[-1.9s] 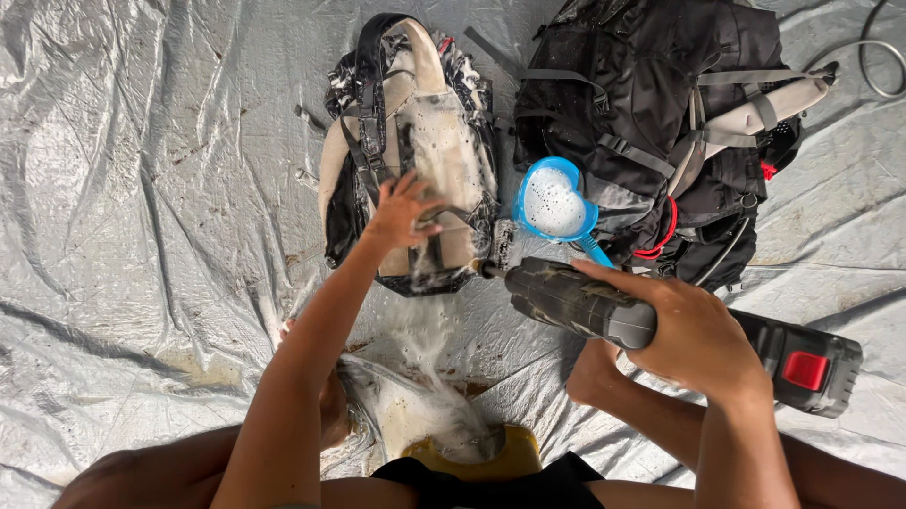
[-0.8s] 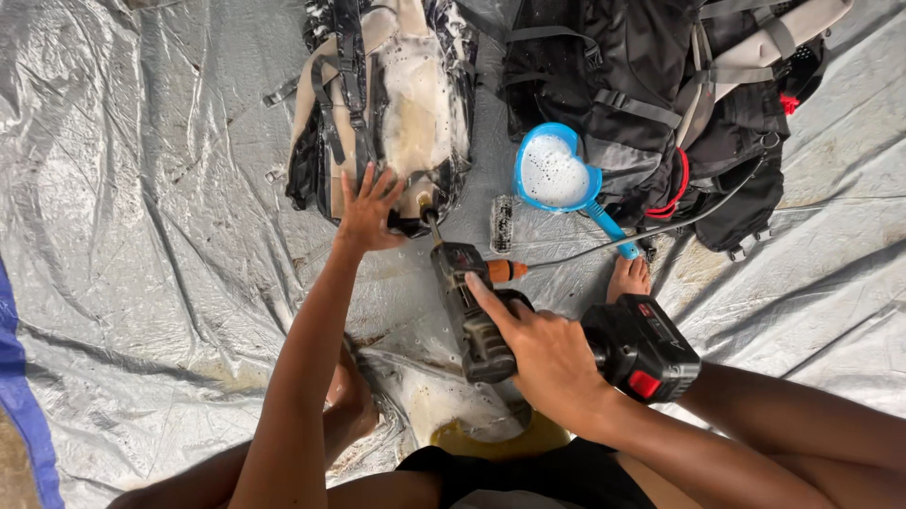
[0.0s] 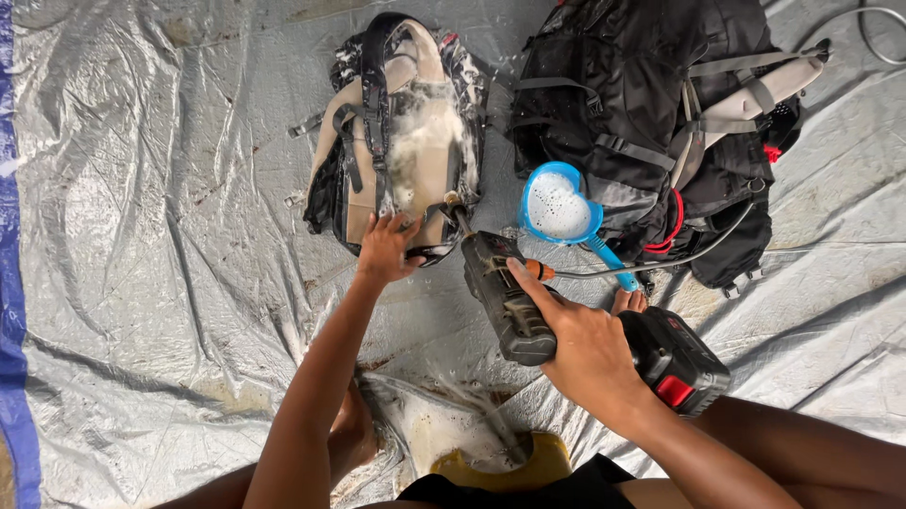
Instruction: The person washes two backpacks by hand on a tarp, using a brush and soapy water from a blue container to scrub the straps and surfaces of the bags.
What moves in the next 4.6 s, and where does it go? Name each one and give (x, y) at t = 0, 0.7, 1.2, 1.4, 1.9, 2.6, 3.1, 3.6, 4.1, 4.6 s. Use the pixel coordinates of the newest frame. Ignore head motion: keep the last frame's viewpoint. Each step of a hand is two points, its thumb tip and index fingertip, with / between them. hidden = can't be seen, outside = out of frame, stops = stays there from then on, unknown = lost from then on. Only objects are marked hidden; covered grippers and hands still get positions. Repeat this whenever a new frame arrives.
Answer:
cordless pressure washer gun: (511, 303) (499, 257) (510, 299) (511, 259) (528, 209) (651, 120) (652, 129) stops
small black and beige backpack: (401, 146) (399, 148) (397, 152) (397, 154) (397, 155) (420, 178) (418, 179) (422, 179) (419, 181) (415, 188)
left hand: (423, 262)/(422, 220) (433, 274)/(427, 226) (427, 251)/(419, 230) (428, 259)/(420, 240) (429, 267)/(414, 248) (463, 280)/(454, 279) (434, 236)/(432, 204) (419, 238)/(398, 243) (455, 245)/(456, 195) (469, 291)/(460, 246)
right hand: (545, 337)/(513, 263) (531, 297)/(505, 223) (543, 337)/(506, 255) (543, 299)/(521, 228) (559, 250)/(540, 184) (660, 139)/(693, 142) (444, 230)/(449, 199) (429, 244)/(443, 260) (456, 244)/(454, 248) (487, 260)/(520, 262)

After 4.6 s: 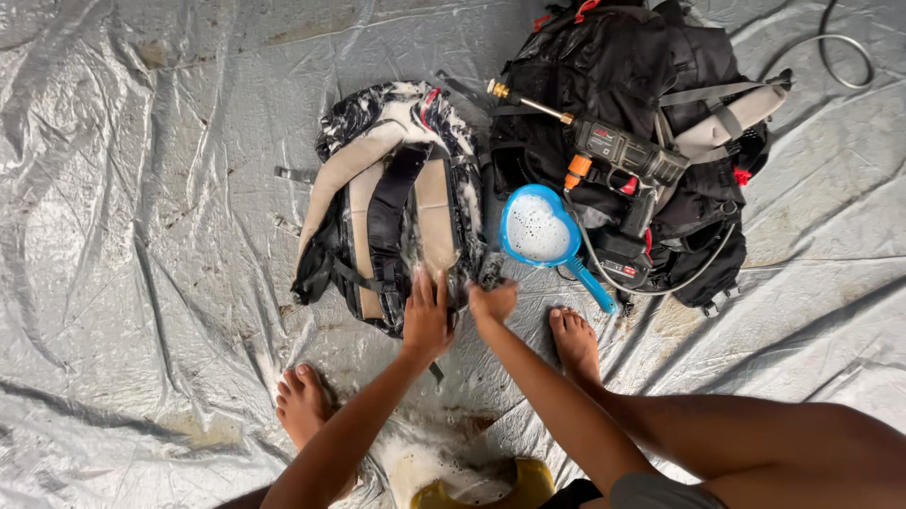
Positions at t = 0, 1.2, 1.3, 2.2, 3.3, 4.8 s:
small dark scrub brush: (490, 274) (426, 224) (425, 258) (418, 262) (418, 311) (432, 220)
left hand: (452, 313)/(443, 267) (398, 269)/(388, 220) (396, 270)/(390, 219) (399, 271)/(392, 223) (408, 252)/(397, 224) (409, 307)/(403, 237)
right hand: (470, 280)/(503, 282) (420, 228)/(402, 212) (425, 267)/(403, 253) (406, 259)/(399, 240) (412, 327)/(398, 311) (409, 230)/(408, 200)

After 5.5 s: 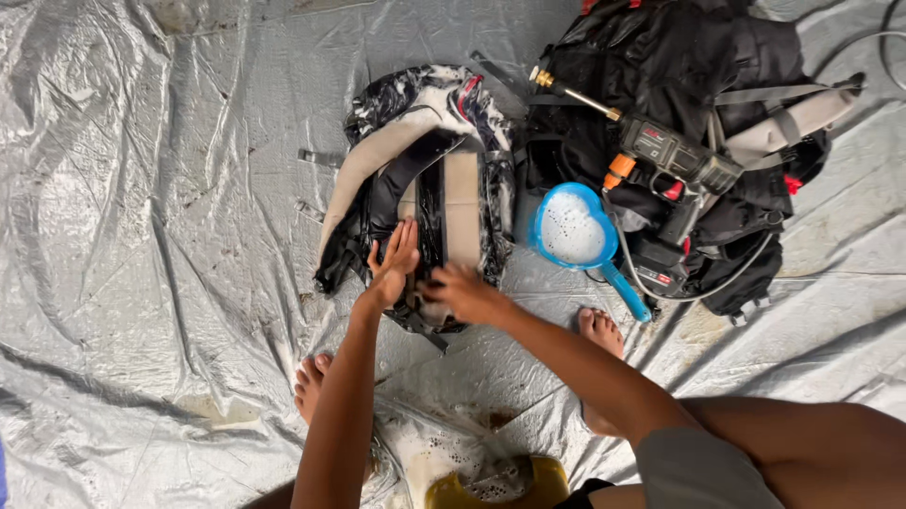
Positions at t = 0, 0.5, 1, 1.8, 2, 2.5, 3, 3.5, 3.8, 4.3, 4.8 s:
small black and beige backpack: (422, 199) (421, 200) (423, 198) (427, 213) stops
small dark scrub brush: (443, 288) (512, 214) (556, 218) (472, 216) (470, 177) (477, 230) (464, 254) (474, 256) (477, 188) stops
left hand: (423, 252)/(415, 221) (466, 305)/(463, 266) (476, 295)/(478, 258) (468, 312)/(449, 242) (473, 313)/(444, 239) (470, 313)/(441, 239) (471, 312)/(443, 236) (475, 312)/(443, 235) stops
right hand: (442, 302)/(421, 292) (498, 224)/(502, 198) (549, 226)/(550, 220) (452, 214)/(457, 193) (453, 181)/(459, 165) (461, 226)/(465, 211) (446, 259)/(448, 241) (459, 264)/(457, 247) (460, 188)/(464, 173) (464, 194)/(469, 180) (466, 188)/(472, 174)

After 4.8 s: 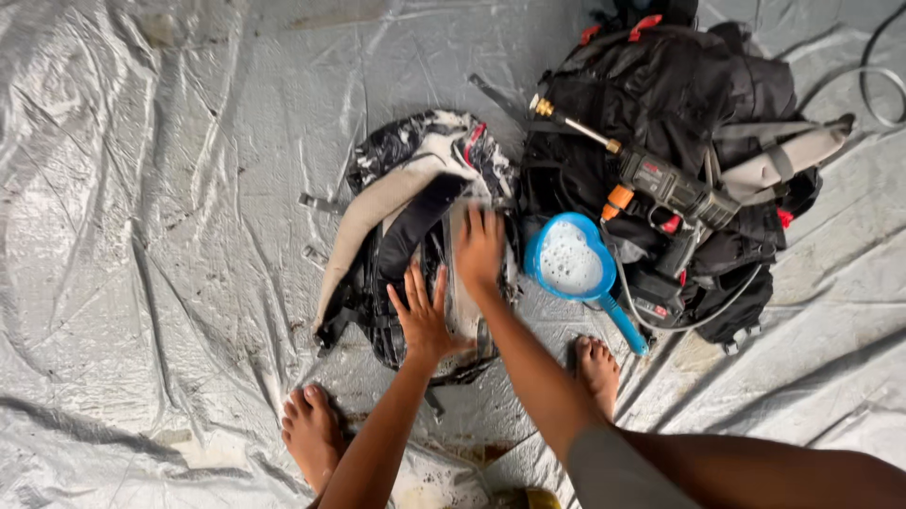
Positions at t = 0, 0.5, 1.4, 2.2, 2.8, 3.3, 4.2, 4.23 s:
small dark scrub brush: (478, 223) (486, 225) (487, 204) (477, 240) (489, 199) (477, 193) (482, 264) (480, 250)
right hand: (465, 219)/(471, 205) (469, 221)/(476, 208) (469, 198)/(478, 186) (455, 235)/(463, 224) (473, 192)/(479, 185) (463, 185)/(470, 174) (463, 259)/(468, 246) (464, 242)/(469, 229)

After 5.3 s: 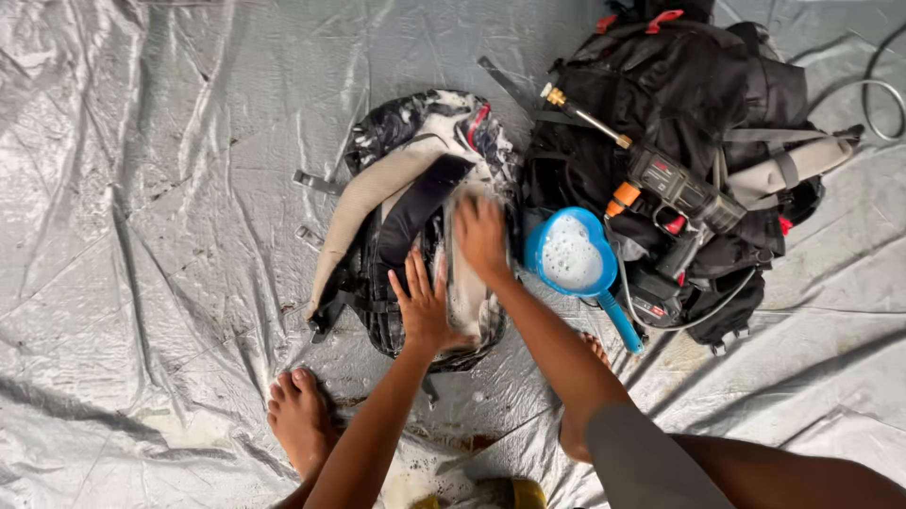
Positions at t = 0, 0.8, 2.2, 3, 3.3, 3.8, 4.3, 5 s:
small dark scrub brush: (477, 216) (469, 284) (462, 224) (578, 243) (574, 243) (474, 335) (484, 321) (470, 321)
left hand: (471, 344)/(442, 258) (431, 310)/(423, 259) (420, 322)/(430, 264) (437, 311)/(434, 310) (446, 282)/(455, 280) (443, 286)/(478, 274) (445, 300)/(458, 273) (451, 287)/(469, 267)
right hand: (456, 210)/(460, 197) (447, 283)/(447, 268) (440, 215)/(449, 210) (562, 242)/(583, 233) (569, 236)/(578, 226) (455, 334)/(455, 315) (463, 317)/(465, 303) (449, 313)/(457, 299)

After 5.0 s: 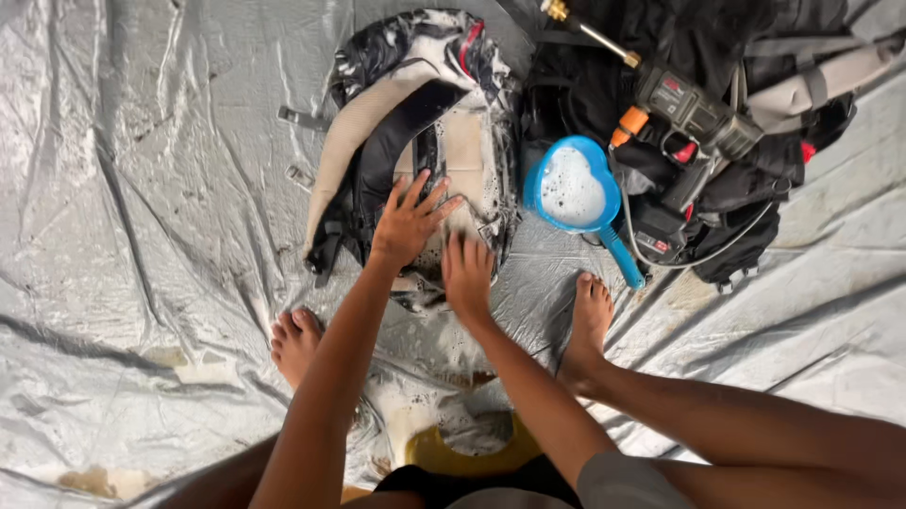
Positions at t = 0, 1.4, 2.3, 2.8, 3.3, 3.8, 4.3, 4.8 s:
small dark scrub brush: (466, 254) (474, 256) (486, 241) (490, 260) (465, 293) (451, 298) (459, 281) (458, 284)
right hand: (444, 246)/(453, 233) (457, 245)/(466, 233) (470, 229)/(476, 222) (474, 246)/(482, 239) (447, 285)/(457, 272) (432, 287)/(440, 275) (442, 270)/(449, 261) (438, 276)/(447, 264)

